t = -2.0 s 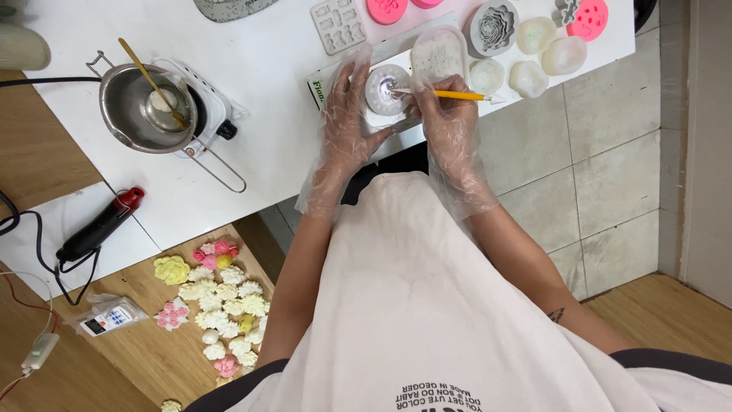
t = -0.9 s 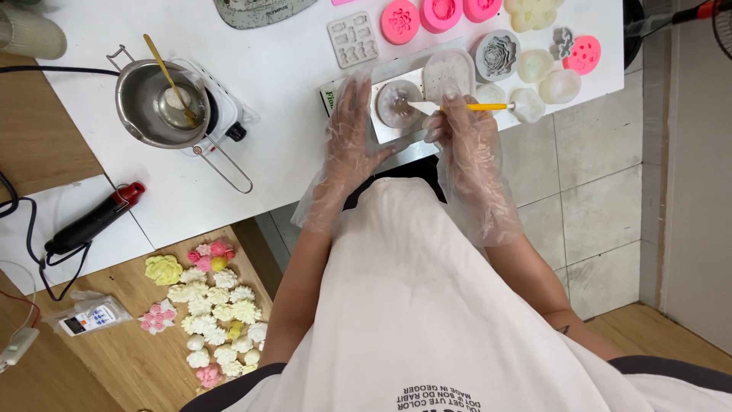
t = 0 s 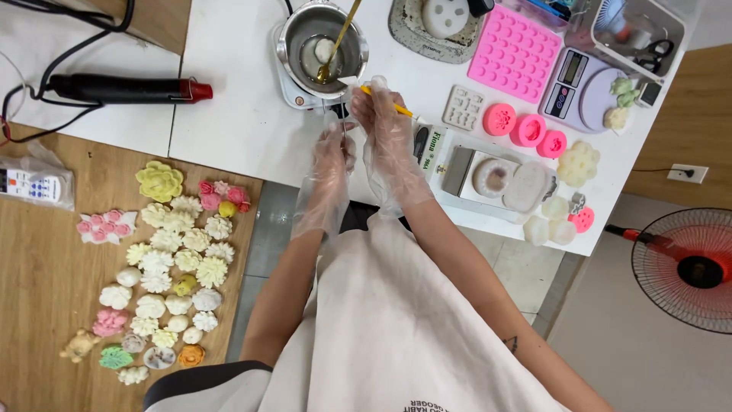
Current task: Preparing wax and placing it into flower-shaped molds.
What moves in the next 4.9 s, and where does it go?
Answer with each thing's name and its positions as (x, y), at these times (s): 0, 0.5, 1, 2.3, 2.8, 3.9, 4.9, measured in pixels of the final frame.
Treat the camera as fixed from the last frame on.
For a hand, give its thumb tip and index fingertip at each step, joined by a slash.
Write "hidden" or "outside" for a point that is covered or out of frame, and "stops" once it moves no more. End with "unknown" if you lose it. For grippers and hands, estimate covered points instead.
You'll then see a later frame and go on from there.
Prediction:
yellow-handled sculpting tool: (387, 101) (399, 118) (393, 85) (426, 139) (612, 181) (586, 206) (565, 204)
left hand: (336, 121)/(353, 126) (333, 124)/(351, 132) (335, 125)/(353, 137) (342, 125)/(354, 133) (342, 163)/(343, 162) (536, 218)/(520, 171) (510, 208)/(506, 155)
right hand: (378, 82)/(372, 91) (394, 102)/(391, 112) (379, 61)/(376, 83) (416, 121)/(413, 138) (613, 157)/(597, 155) (606, 198)/(607, 189) (635, 163)/(635, 138)

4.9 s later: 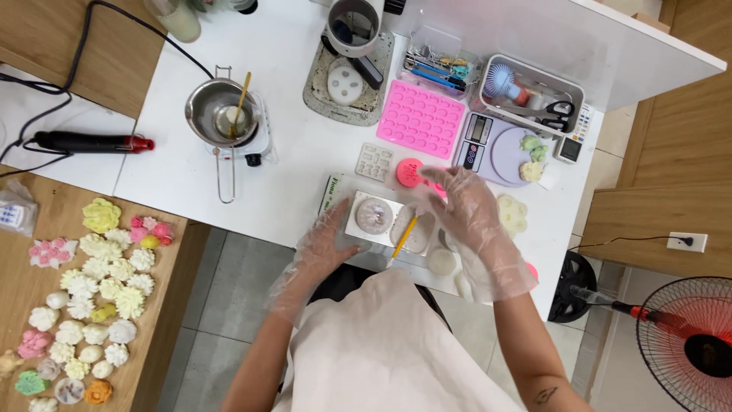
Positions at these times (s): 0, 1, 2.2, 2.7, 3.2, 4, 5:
white round mold with holes: (345, 81) (345, 130) (388, 165) stops
left hand: (357, 251)/(342, 198) (297, 258)/(276, 218) (370, 238)/(365, 192) (371, 240)/(376, 197) (372, 238)/(377, 197) (370, 238)/(374, 196) (350, 151)/(364, 154)
right hand: (432, 197)/(423, 174) (339, 143)/(328, 117) (404, 244)/(406, 198) (396, 238)/(398, 193) (394, 238)/(397, 196) (391, 241)/(395, 194) (376, 224)/(357, 181)

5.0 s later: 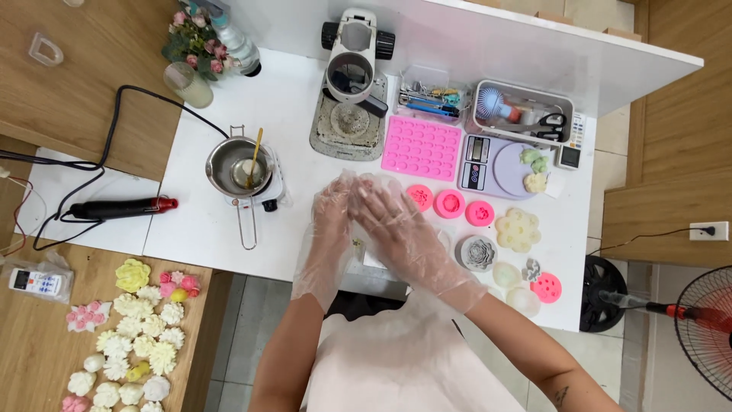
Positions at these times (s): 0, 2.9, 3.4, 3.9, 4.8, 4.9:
left hand: (345, 178)/(359, 178) (324, 183)/(328, 179) (311, 184)/(317, 187) (305, 182)/(309, 181) (281, 120)/(300, 114) (265, 107)/(288, 95)

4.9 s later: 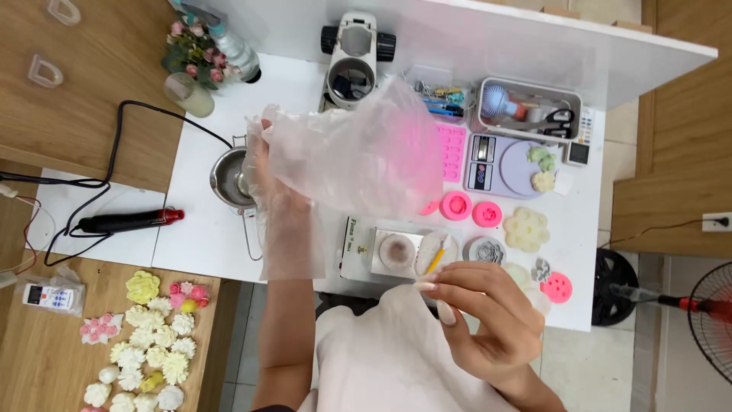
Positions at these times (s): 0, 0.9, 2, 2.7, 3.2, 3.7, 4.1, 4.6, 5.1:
left hand: (253, 126)/(275, 113) (256, 69)/(286, 72) (453, 217)/(433, 224) (480, 221)/(465, 218) (506, 278)/(484, 278) (506, 337)/(490, 333) (515, 311)/(500, 310) (511, 284)/(503, 285) (500, 292)/(473, 287)
right hand: (439, 294)/(438, 280) (469, 202)/(493, 192) (499, 155)/(486, 111) (463, 152)/(478, 123) (528, 136)/(525, 89) (559, 129)/(543, 77) (572, 134)/(552, 79) (609, 151)/(587, 95) (554, 174)/(560, 149)

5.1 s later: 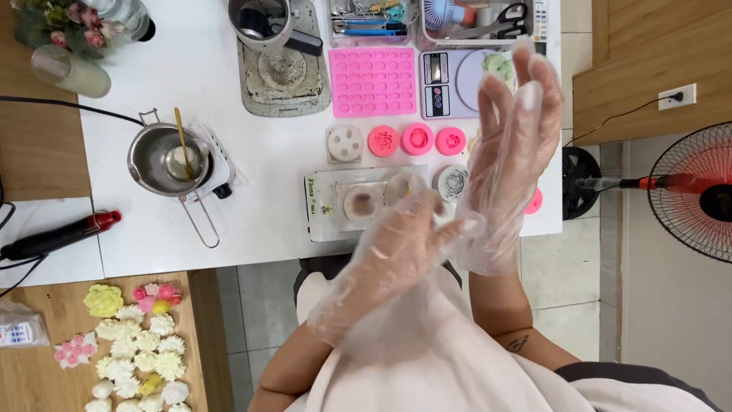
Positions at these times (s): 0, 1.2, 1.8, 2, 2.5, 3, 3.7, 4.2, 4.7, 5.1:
yellow-handled sculpting tool: hidden (382, 200) (393, 189) (387, 186) hidden hidden hidden hidden (388, 208) (388, 208)
round translucent flower mold: (363, 203) (363, 203) (363, 203) (363, 203) (342, 195) (342, 194) (340, 194) (331, 195) (325, 196) (322, 196)
left hand: (473, 238)/(444, 235) (336, 226)/(313, 182) (348, 224)/(336, 173) (349, 223)/(335, 173) (338, 222)/(326, 176) (337, 221)/(325, 178) (337, 220)/(323, 178) (335, 224)/(317, 184) (316, 222)/(297, 188) (295, 204)/(294, 183)
right hand: (533, 94)/(537, 56) (377, 194)/(395, 197) (390, 175)/(403, 179) (383, 172)/(398, 174) (364, 214)/(356, 169) (365, 211)/(351, 171) (363, 207)/(348, 170) (353, 202)/(333, 172) (342, 198)/(318, 177) (339, 182)/(322, 171)

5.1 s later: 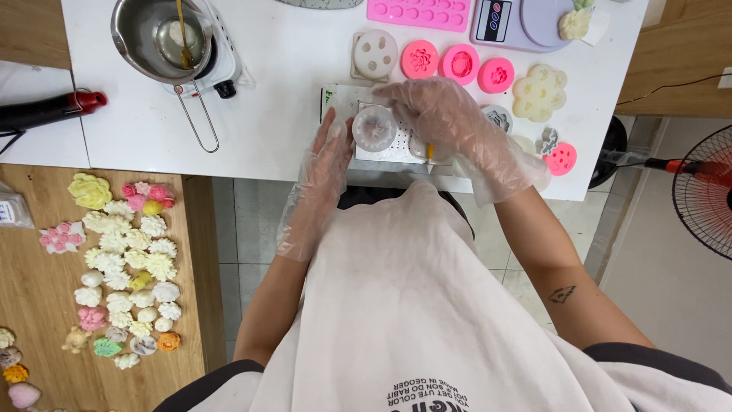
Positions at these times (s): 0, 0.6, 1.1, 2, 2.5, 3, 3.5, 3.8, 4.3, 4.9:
round translucent flower mold: (374, 127) (373, 130) (361, 131) (336, 125) (323, 91) (323, 18) outside outside outside outside
left hand: (337, 133)/(334, 109) (336, 131)/(338, 111) (337, 133)/(340, 113) (308, 129)/(322, 119) (289, 88)/(312, 76) (285, 20)/(310, 9) outside outside outside outside
right hand: (396, 114)/(378, 98) (396, 113)/(383, 96) (377, 110)/(363, 96) (353, 108)/(334, 96) (327, 97)/(320, 58) (312, 56)/outside (314, 14)/outside outside outside outside

